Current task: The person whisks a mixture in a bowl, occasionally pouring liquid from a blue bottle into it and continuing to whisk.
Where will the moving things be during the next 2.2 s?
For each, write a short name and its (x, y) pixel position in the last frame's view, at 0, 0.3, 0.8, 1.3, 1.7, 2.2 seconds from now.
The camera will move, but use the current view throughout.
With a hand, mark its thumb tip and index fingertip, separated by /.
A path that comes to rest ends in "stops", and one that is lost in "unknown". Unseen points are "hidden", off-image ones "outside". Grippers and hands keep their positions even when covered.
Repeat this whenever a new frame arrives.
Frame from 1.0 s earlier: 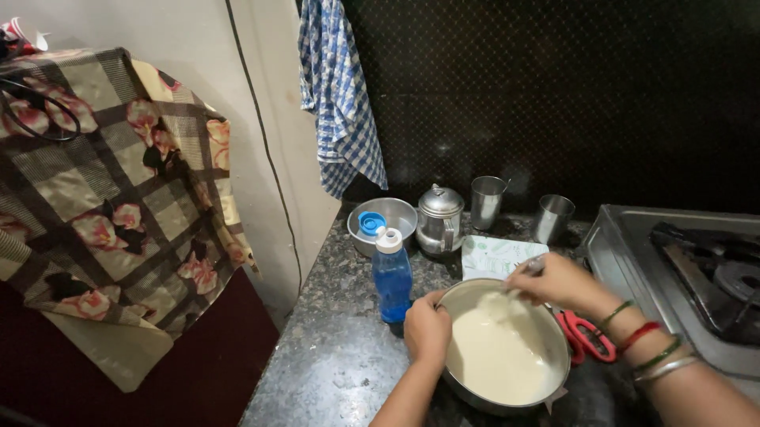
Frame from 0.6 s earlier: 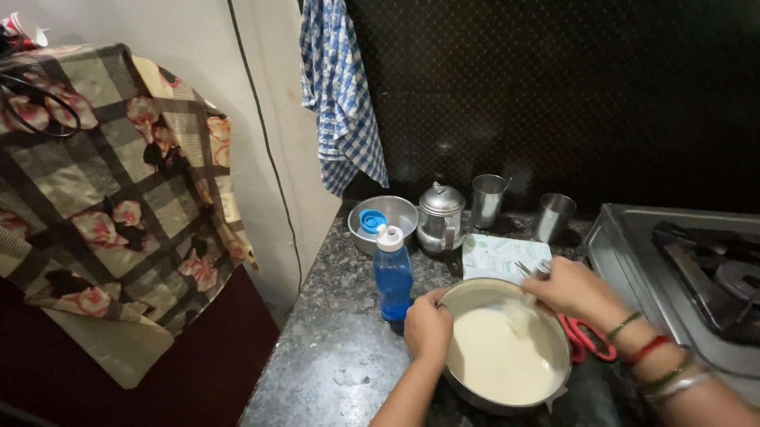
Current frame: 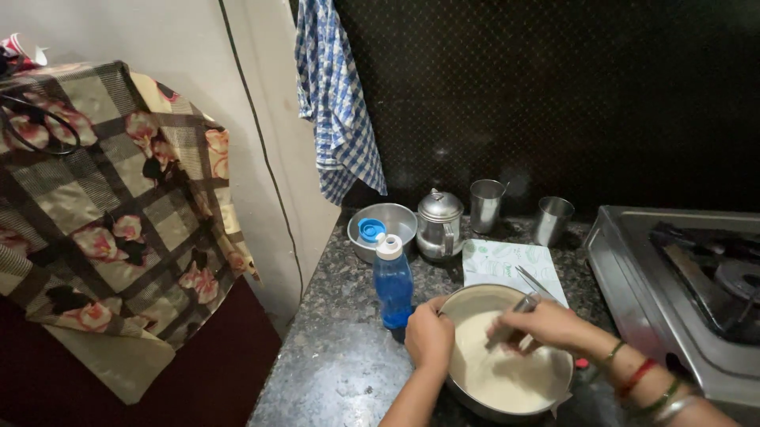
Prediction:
steel whisk: (503, 329) (509, 303) (519, 331) (535, 311) (536, 317) (542, 300)
right hand: (499, 319)/(493, 337) (510, 289)/(506, 302) (509, 318)/(512, 333) (532, 290)/(538, 310) (529, 299)/(540, 315) (539, 281)/(542, 296)

